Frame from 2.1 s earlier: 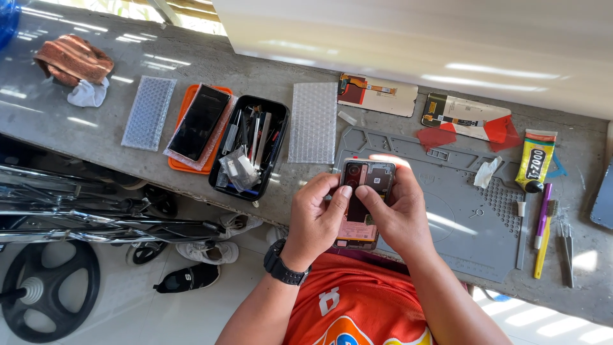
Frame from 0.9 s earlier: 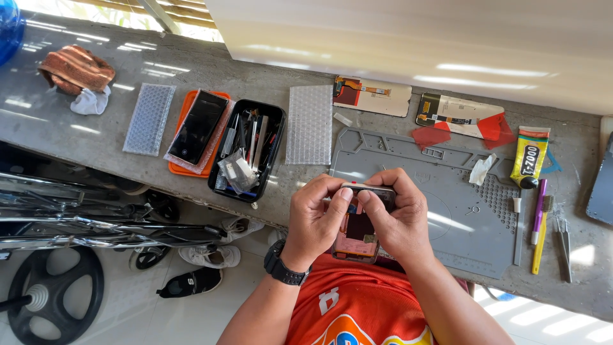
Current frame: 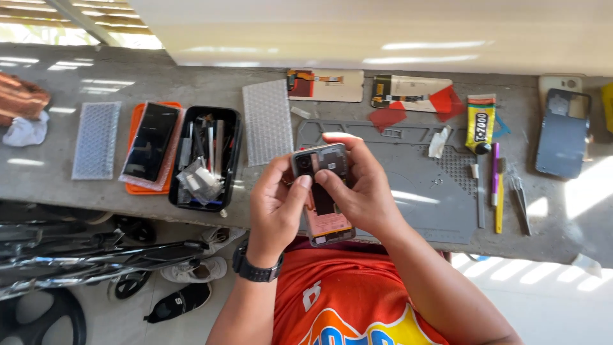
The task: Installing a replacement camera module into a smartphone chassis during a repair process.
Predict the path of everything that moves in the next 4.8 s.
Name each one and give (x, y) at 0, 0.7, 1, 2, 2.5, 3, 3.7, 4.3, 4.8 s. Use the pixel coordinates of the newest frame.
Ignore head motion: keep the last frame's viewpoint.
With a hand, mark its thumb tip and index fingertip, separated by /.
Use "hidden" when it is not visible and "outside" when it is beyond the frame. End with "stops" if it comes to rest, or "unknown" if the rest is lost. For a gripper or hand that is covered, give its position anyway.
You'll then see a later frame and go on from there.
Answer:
open smartphone chassis: (324, 195) (326, 188) (350, 187) (343, 194) (347, 201) (349, 208) (351, 204) (359, 194) (352, 186)
gold precision screwdriver: hidden (391, 165) (458, 177) (459, 183) stops
left hand: (305, 174)/(307, 158) (297, 177)/(296, 161) (316, 177)/(317, 172) (328, 182)/(332, 163) (330, 182)/(334, 171) (332, 180)/(342, 179) (326, 170)/(338, 173) (337, 184)/(341, 160) (330, 183)/(328, 160)
right hand: (322, 172)/(328, 136) (406, 185)/(402, 176) (462, 197)/(461, 189) (343, 184)/(352, 171) (346, 184)/(352, 177) (346, 180)/(351, 176) (345, 187)/(351, 170) (352, 183)/(360, 156) (343, 187)/(361, 144)

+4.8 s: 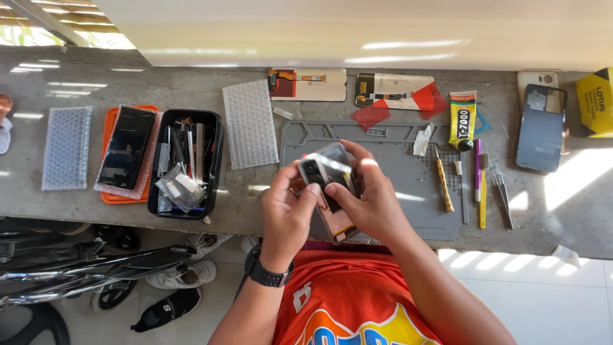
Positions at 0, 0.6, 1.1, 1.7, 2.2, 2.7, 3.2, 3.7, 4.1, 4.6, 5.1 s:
open smartphone chassis: (334, 192) (344, 173) (326, 196) (329, 193) (333, 193) (343, 194) stops
dark phone back cover: (541, 128) (541, 128) (541, 128) (541, 128) (541, 128) (541, 128) (542, 127) (570, 125) (388, 163) (311, 176) (327, 170)
left hand: (314, 186)/(311, 163) (303, 173)/(290, 154) (302, 200)/(302, 180) (322, 218)/(319, 175) (320, 218)/(324, 177) (364, 214)/(367, 179) (408, 230)/(414, 202) (410, 230)/(416, 202) (385, 196)/(386, 177) (322, 192)/(329, 209) (332, 192)/(342, 214)
right hand: (328, 190)/(344, 145) (351, 209)/(358, 153) (341, 222)/(332, 178) (346, 213)/(339, 177) (347, 211)/(342, 177) (518, 176)/(522, 169) (548, 158)/(565, 157) (568, 160)/(568, 162) (424, 198)/(412, 191) (368, 200)/(359, 198) (386, 186)/(379, 183)

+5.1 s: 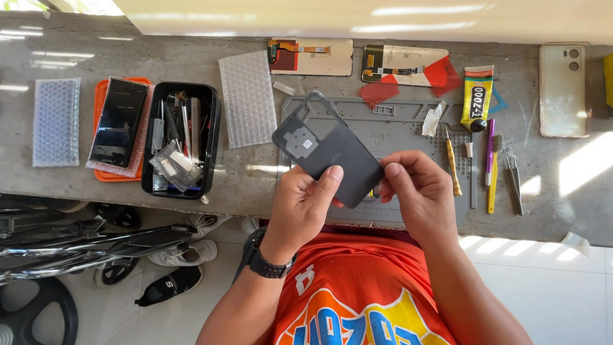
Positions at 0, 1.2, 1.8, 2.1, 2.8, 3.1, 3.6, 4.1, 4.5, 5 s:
dark phone back cover: (328, 149) (387, 206) (373, 218) (375, 223) (374, 229) (366, 228) (369, 233) (372, 205) (368, 206) (360, 229)
left hand: (332, 173)/(343, 196) (365, 227)/(385, 169) (385, 199)/(390, 194) (387, 205)/(392, 201) (386, 194)/(389, 191) (386, 199)/(388, 193) (388, 205)/(393, 190) (379, 205)/(384, 190) (372, 203)/(376, 189) (376, 207)/(381, 192)
right hand: (389, 168)/(382, 164) (412, 177)/(408, 155) (402, 175)/(393, 176) (412, 170)/(397, 184) (394, 193)/(391, 190) (389, 194)/(387, 192) (401, 199)/(395, 195) (387, 197)/(383, 193) (389, 193)/(380, 189) (390, 198)/(386, 196)

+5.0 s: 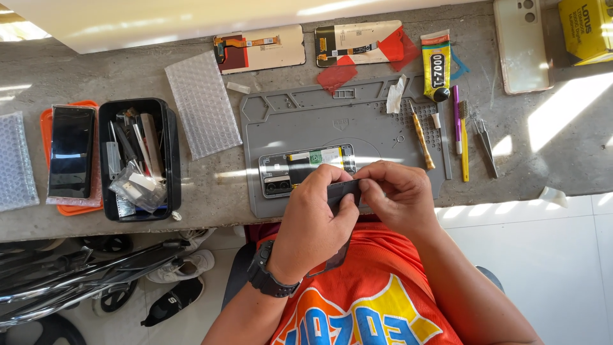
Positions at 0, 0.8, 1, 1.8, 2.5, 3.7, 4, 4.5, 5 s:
dark phone back cover: (336, 220) (341, 226) (349, 225) (352, 225) (365, 197) (369, 193) (365, 194) (357, 213) (362, 214)
left hand: (348, 196)/(351, 179) (354, 194)/(356, 177) (364, 194)/(365, 177) (368, 195)/(364, 181) (364, 203)/(364, 187) (368, 199)/(367, 183) (367, 198)/(365, 182) (372, 193)/(366, 179) (379, 189)/(372, 174)
right hand: (364, 183)/(359, 182) (370, 183)/(366, 182) (378, 178)/(373, 184) (373, 181)/(368, 177) (374, 183)/(371, 186) (377, 182)/(375, 184) (380, 176)/(379, 180) (407, 177)/(399, 184) (409, 172)/(411, 160)

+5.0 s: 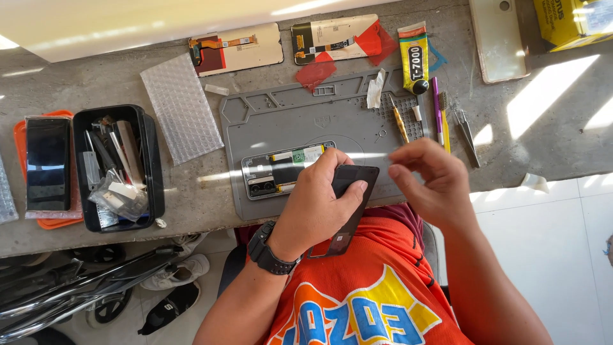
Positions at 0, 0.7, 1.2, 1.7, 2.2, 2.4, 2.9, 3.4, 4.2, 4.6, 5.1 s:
dark phone back cover: (346, 212) (352, 211) (354, 221) (364, 206) (365, 199) (363, 199) (360, 208) (355, 210) stops
left hand: (361, 186)/(353, 172) (351, 170)/(349, 173) (333, 158)/(335, 179) (365, 177)/(363, 189) (364, 174)/(361, 186) (369, 176)/(367, 183) (368, 177)/(376, 180) (360, 172)/(368, 172) (356, 173)/(366, 151) (352, 170)/(361, 145) (353, 173)/(360, 154)
right hand: (391, 167)/(392, 155) (381, 181)/(380, 173) (383, 182)/(381, 176) (405, 156)/(393, 159) (403, 162)/(406, 154) (389, 171)/(390, 164) (384, 177)/(383, 176) (380, 173)/(377, 168) (390, 164)/(385, 159) (391, 168)/(383, 176) (442, 140)/(437, 137)

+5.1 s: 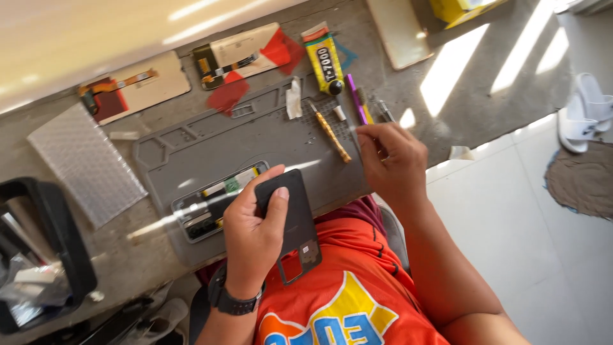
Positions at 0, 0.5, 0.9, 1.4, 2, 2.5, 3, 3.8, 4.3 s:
dark phone back cover: (289, 227) (291, 229) (283, 233) (282, 231) (285, 234) (288, 238) (286, 235) (291, 232) (257, 265)
metal tweezers: (386, 115) (353, 134) (297, 183) (294, 183) (298, 184) (300, 185) (321, 179) (308, 195) hidden
left hand: (282, 192)/(286, 170) (273, 194)/(278, 174) (266, 200)/(269, 176) (270, 200)/(274, 173) (273, 200)/(276, 173) (272, 203)/(269, 172) (273, 203)/(263, 169) (289, 196)/(294, 192) (241, 219)/(258, 229)
right hand: (365, 135)/(360, 133) (366, 142)/(358, 134) (307, 184)/(298, 175) (306, 182)/(298, 178) (307, 181)/(301, 180) (309, 182)/(307, 181) (319, 173)/(315, 170) (313, 192)/(310, 188) (296, 211)/(294, 196)

